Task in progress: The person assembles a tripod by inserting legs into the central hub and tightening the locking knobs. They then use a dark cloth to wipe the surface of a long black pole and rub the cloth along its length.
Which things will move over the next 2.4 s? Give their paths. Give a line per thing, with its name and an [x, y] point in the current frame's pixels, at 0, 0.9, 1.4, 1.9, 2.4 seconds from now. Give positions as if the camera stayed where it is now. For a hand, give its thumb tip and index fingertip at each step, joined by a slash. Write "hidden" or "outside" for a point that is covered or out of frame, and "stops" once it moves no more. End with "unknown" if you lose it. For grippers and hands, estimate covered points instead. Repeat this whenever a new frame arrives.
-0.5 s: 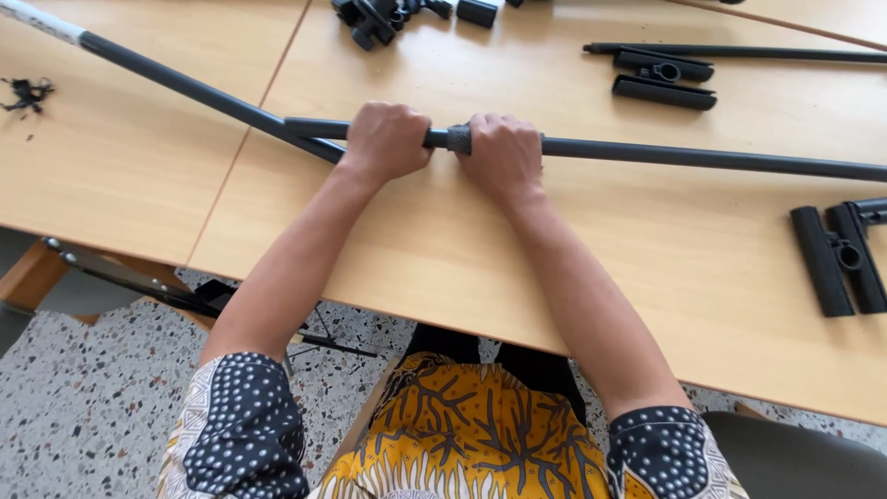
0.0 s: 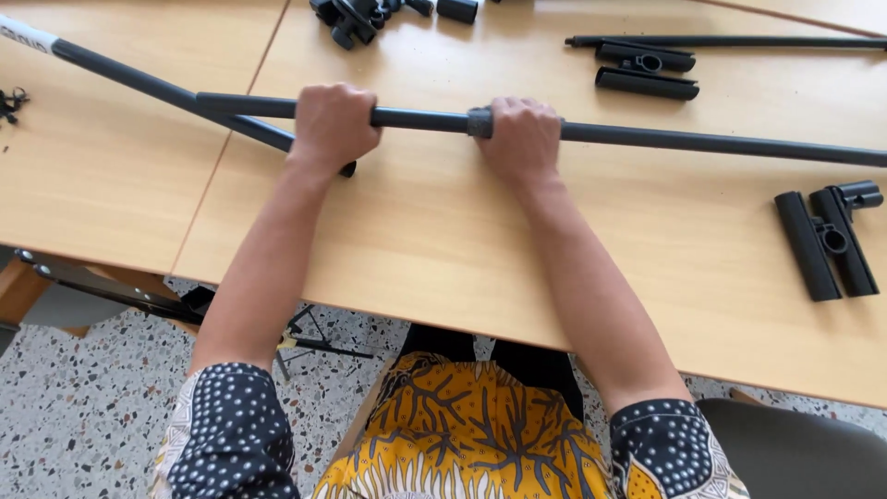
long black pole: [543, 129] [569, 137] [509, 121] [508, 116] [456, 108]
dark gray cloth: [482, 122] [466, 126] [483, 117] [468, 113] [471, 104]
left hand: [367, 121]/[359, 123] [400, 140]/[392, 125] [365, 121]/[356, 128] [358, 115]/[349, 123] [356, 102]/[351, 104]
right hand: [486, 123]/[498, 127] [475, 128]/[486, 128] [488, 99]/[503, 112] [482, 115]/[486, 106] [499, 110]/[489, 103]

